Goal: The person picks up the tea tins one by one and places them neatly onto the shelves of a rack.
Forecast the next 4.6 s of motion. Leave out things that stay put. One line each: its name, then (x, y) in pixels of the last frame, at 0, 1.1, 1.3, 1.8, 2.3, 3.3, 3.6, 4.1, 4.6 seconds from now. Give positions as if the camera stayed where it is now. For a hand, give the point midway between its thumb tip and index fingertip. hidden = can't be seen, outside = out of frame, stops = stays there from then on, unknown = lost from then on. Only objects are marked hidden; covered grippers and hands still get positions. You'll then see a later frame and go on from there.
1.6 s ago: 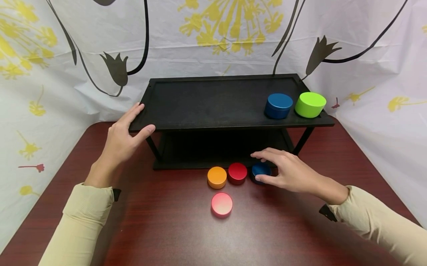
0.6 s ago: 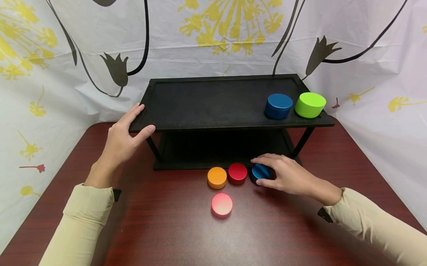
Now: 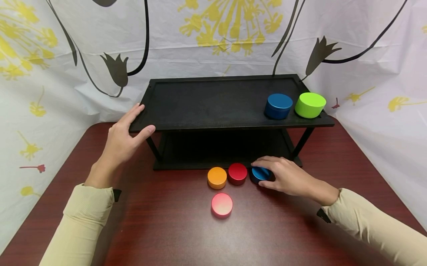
blue round tea tin: (260, 174) (261, 170) (261, 168) (260, 165) (259, 160) (258, 141) (257, 136) (255, 124) (253, 116)
right hand: (259, 175) (259, 170) (259, 169) (258, 166) (257, 161) (254, 142) (254, 138) (252, 125) (249, 116)

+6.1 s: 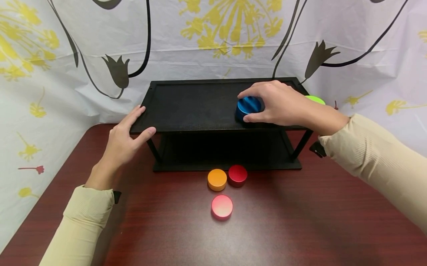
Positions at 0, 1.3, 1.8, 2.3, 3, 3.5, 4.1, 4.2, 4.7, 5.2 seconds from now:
right hand: (245, 108) (247, 107) (254, 111) (260, 127) (254, 151) (250, 161) (243, 175) (242, 177) (235, 189) (228, 200)

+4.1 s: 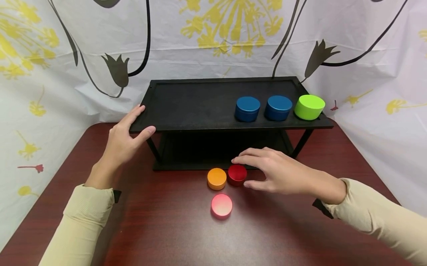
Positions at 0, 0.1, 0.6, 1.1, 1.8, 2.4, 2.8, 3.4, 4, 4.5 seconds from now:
right hand: (243, 174) (241, 176) (235, 188) (228, 199) (225, 205) (222, 209) (221, 210) unknown

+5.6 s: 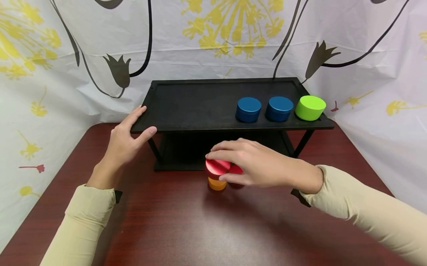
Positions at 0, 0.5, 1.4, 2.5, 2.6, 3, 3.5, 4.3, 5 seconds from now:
red round tea tin: (218, 168) (219, 154) (221, 128) (218, 113) stops
right hand: (217, 170) (218, 156) (220, 131) (217, 112) (217, 111) (215, 110) (215, 110) (215, 104) (212, 120)

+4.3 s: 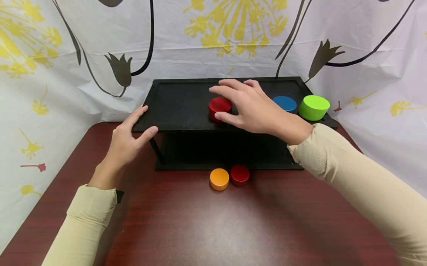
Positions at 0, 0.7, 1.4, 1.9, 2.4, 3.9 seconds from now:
right hand: (217, 104) (214, 120) (215, 144) (218, 157) (227, 164) (239, 177)

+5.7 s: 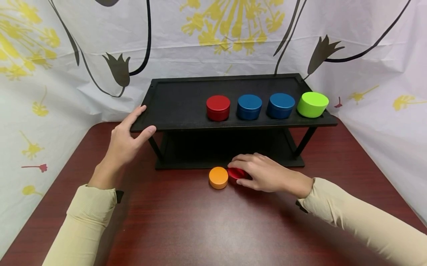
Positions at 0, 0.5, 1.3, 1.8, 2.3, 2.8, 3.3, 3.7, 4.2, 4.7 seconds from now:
red round tea tin: (236, 174) (234, 172) (226, 169) (221, 168) (216, 166) (212, 162) (207, 158) (204, 155) (199, 147) (194, 140)
right hand: (236, 176) (234, 173) (226, 171) (220, 170) (216, 168) (211, 165) (205, 160) (202, 157) (198, 150) (193, 143)

